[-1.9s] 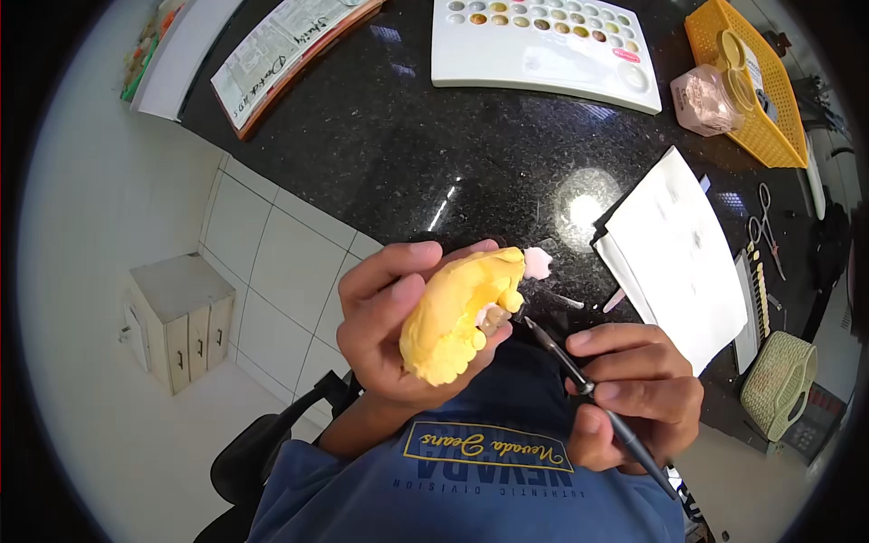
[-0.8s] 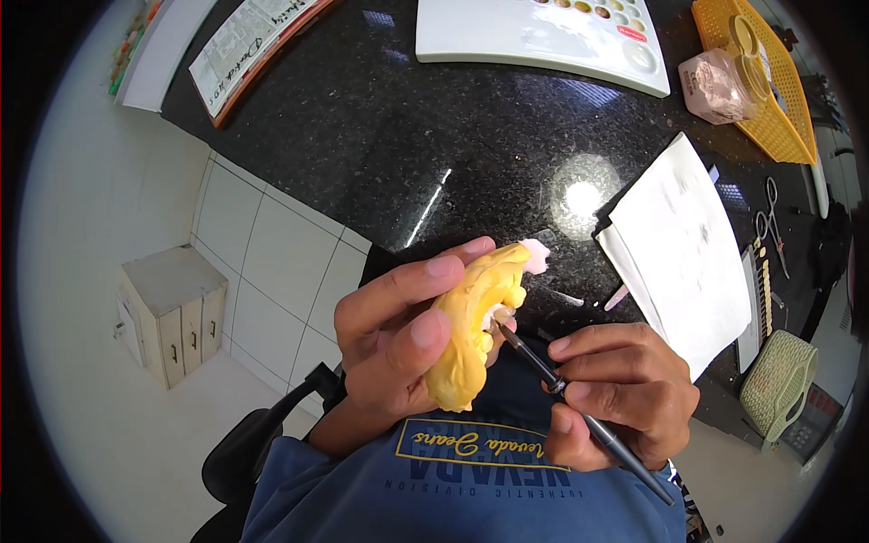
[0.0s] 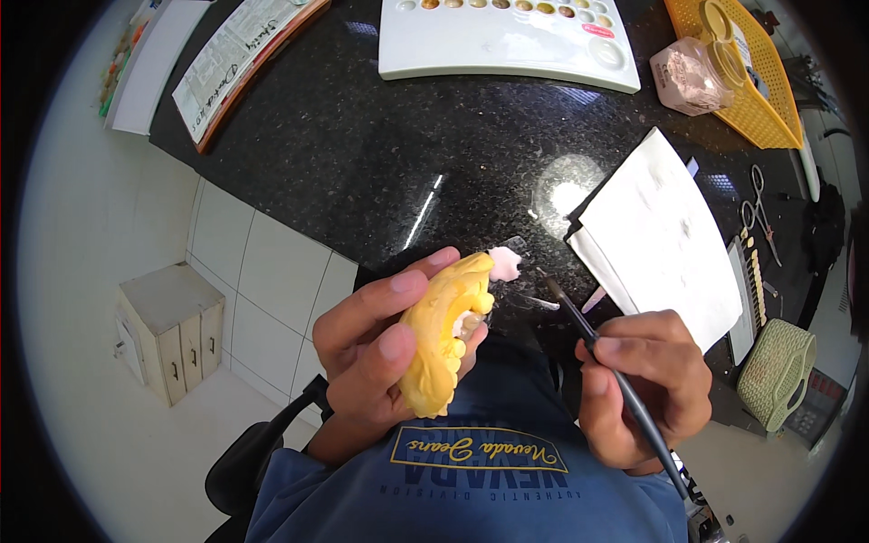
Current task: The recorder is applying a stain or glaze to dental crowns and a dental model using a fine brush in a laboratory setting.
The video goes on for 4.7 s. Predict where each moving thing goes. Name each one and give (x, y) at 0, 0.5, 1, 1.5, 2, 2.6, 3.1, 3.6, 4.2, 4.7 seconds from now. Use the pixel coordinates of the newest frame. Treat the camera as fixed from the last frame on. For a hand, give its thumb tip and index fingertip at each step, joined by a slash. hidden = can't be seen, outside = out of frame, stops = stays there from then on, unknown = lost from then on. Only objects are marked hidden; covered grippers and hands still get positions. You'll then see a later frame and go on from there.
black fine brush: (615, 379) (607, 370) (600, 376) (551, 405) (552, 401) (549, 403) (552, 401) (551, 401) (554, 404) (572, 408)
left hand: (494, 333)/(398, 323) (489, 335)/(385, 327) (488, 340)/(400, 335) (477, 327)/(426, 342) (472, 328)/(416, 343) (477, 335)/(432, 336) (473, 330)/(425, 346) stops
right hand: (576, 367)/(602, 346) (554, 351)/(582, 328) (562, 362)/(583, 339) (521, 420)/(547, 396) (523, 434)/(543, 393) (517, 438)/(538, 397) (519, 427)/(542, 391) (516, 426)/(545, 397) (518, 414)/(550, 399) (535, 414)/(558, 389)

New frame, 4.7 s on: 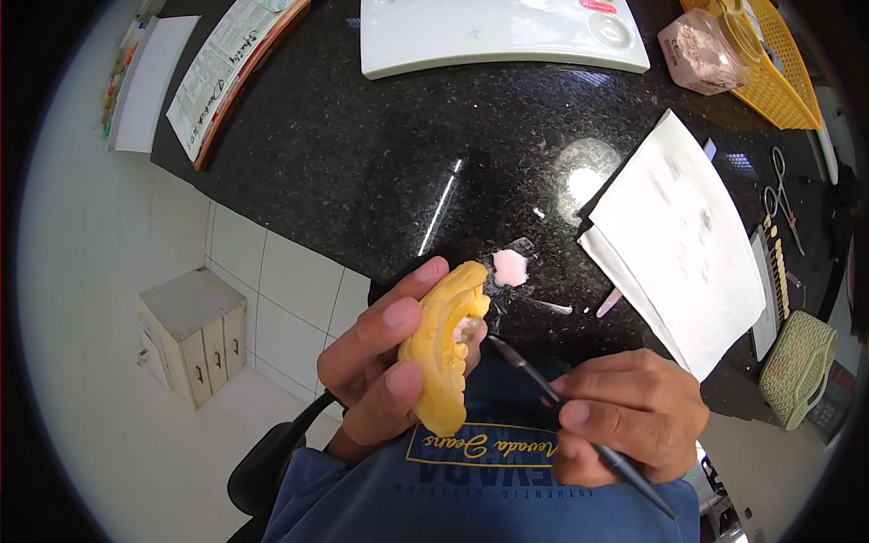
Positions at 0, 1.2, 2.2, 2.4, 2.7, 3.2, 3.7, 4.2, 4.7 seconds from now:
yellow dental model: hidden hidden hidden hidden hidden hidden (434, 321) (482, 343) (506, 352)
black fine brush: (581, 424) (554, 429) (554, 427) (555, 429) (557, 427) (568, 425) (683, 315) (701, 380) (608, 387)
white folded paper tissue: (675, 242) (675, 242) (675, 242) (675, 242) (675, 242) (675, 242) (672, 218) (632, 271) (635, 284)
right hand: (542, 429)/(566, 404) (509, 424)/(551, 416) (515, 427)/(551, 417) (514, 426)/(552, 420) (514, 427)/(549, 411) (527, 424)/(567, 413) (636, 279)/(669, 230) (621, 353)/(637, 329) (551, 394)/(557, 361)

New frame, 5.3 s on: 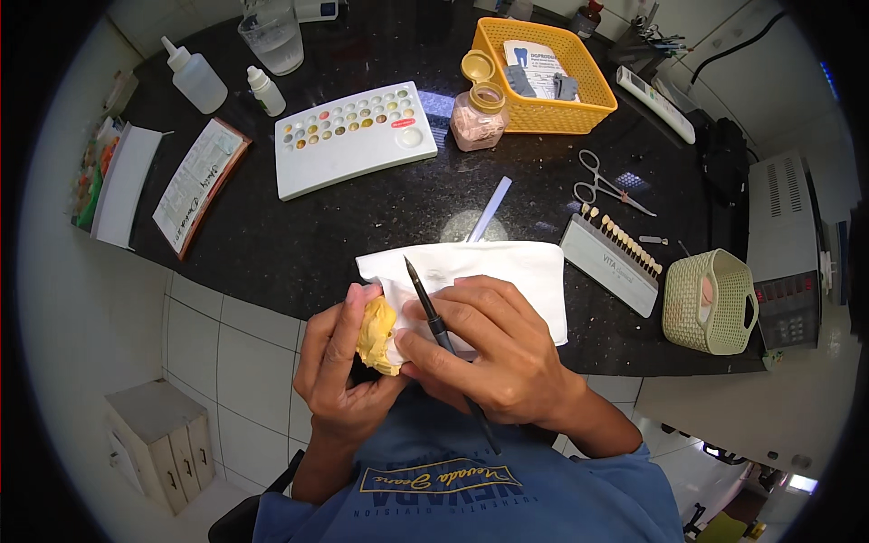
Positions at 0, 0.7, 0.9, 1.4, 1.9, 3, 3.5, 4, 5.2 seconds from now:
yellow dental model: (379, 334) (386, 323) (385, 307) (375, 304) (429, 246) (452, 291) (460, 306) (457, 307) (457, 317)
black fine brush: (448, 353) (532, 348) (565, 330) (571, 340) (566, 296) (596, 294) (598, 301) (600, 307) (596, 308)
white folded paper tissue: (475, 282) (469, 293) (494, 292) (494, 303) (467, 334) stops
left hand: (423, 346)/(358, 286) (419, 336)/(361, 274) (419, 321)/(352, 261) (423, 348)/(327, 239) (456, 303)/(396, 172) (494, 361)/(460, 237) (501, 370)/(470, 271) (501, 373)/(461, 277) (510, 360)/(471, 292)
right hand: (421, 372)/(414, 332) (465, 383)/(503, 329) (505, 348)/(543, 317) (512, 324)/(526, 308) (473, 304)/(527, 278) (519, 296)/(561, 277) unknown

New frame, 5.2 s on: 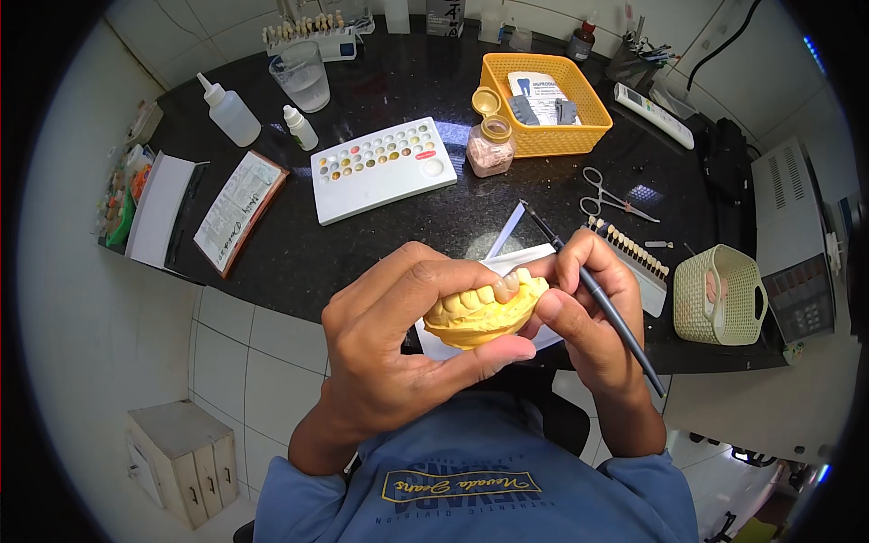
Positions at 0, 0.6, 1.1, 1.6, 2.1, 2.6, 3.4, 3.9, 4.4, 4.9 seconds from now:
yellow dental model: (482, 310) (484, 306) (501, 294) (405, 274) (370, 277) (346, 273) (350, 264) (382, 223) (407, 276) (431, 292)
black fine brush: (600, 297) (600, 293) (601, 295) (695, 273) (526, 209) (520, 196) stops
silver craft knife: hidden hidden hidden hidden hidden hidden hidden (743, 92) (645, 241) (554, 272)
left hand: (527, 343)/(492, 284) (529, 339)/(495, 274) (518, 335)/(493, 271) (430, 307)/(378, 260) (397, 313)/(339, 266) (376, 299)/(322, 267) (390, 295)/(319, 243) (423, 267)/(347, 165) (455, 338)/(373, 207) (471, 359)/(394, 234)
right hand: (539, 297)/(564, 284) (541, 290)/(562, 281) (545, 285)/(557, 275) (642, 248)/(628, 235) (587, 238)/(581, 219) (582, 225)/(575, 203) outside (732, 32)/(724, 41) (574, 265)/(569, 253) (513, 271)/(495, 262)

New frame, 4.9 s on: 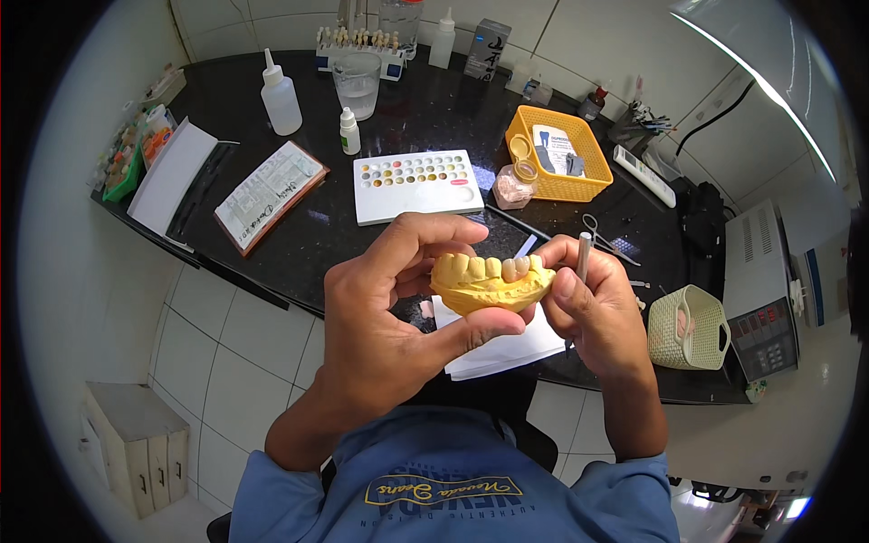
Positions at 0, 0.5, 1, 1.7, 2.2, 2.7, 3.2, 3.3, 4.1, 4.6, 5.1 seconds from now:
yellow dental model: (490, 284) (509, 273) (489, 300) (488, 316) (518, 330) (524, 336) (525, 338) (525, 340) (522, 343) (521, 351) (521, 355)
silver craft knife: (580, 278) (610, 303) (601, 392) (584, 384) (590, 374) (579, 379) (577, 382) (576, 382) (575, 387) (579, 388) (587, 384)
left hand: (523, 334)/(473, 232) (520, 338)/(471, 224) (483, 317)/(484, 267) (489, 333)/(475, 266) (495, 360)/(494, 294) (496, 363)/(500, 297) (495, 372)/(502, 299) (495, 373)/(505, 302) (503, 364)/(498, 308) (503, 377)/(497, 315) (506, 380)/(499, 321)
right hand: (554, 273)/(533, 270) (528, 335)/(555, 290) (544, 375)/(579, 334) (554, 398)/(582, 364) (568, 377)/(578, 353) (564, 391)/(587, 365) (557, 393)/(582, 367) (557, 394)/(582, 368) (556, 405)/(579, 371) (569, 415)/(584, 381) (572, 401)/(585, 376)

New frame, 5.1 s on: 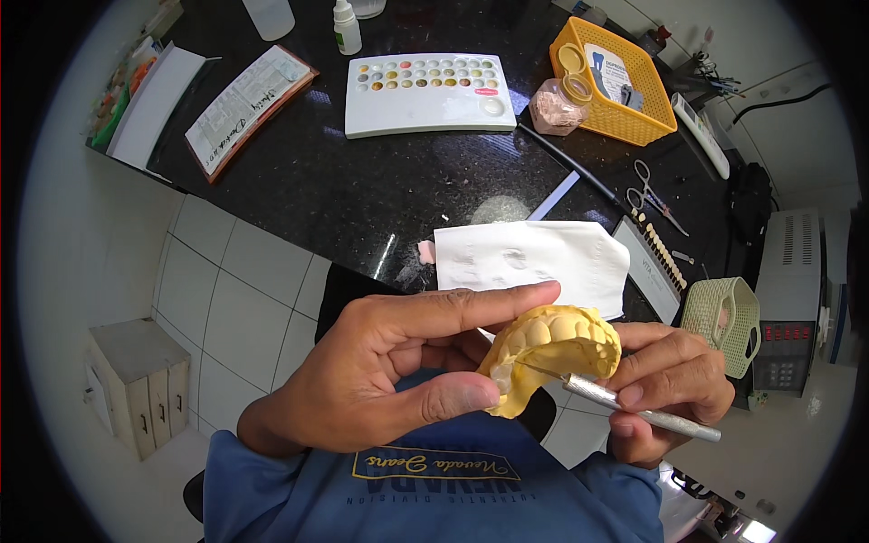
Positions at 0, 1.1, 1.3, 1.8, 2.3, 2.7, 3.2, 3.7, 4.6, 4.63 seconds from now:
yellow dental model: (549, 353) (544, 320) (546, 320) (546, 317) (544, 319) (542, 321) (536, 320) stops
silver craft knife: (625, 403) (626, 405) (617, 403) (606, 394) (602, 395) (604, 394) (612, 398) stops
left hand: (521, 402)/(523, 288) (511, 350)/(524, 249) (508, 353)/(520, 242) (503, 357)/(520, 243) unknown
right hand: (600, 420)/(625, 394) (593, 414)/(636, 393) (577, 412)/(618, 393) (571, 410)/(603, 383) (568, 412)/(594, 386) (567, 412)/(596, 388) (580, 410)/(608, 387) (569, 413)/(606, 390) stops

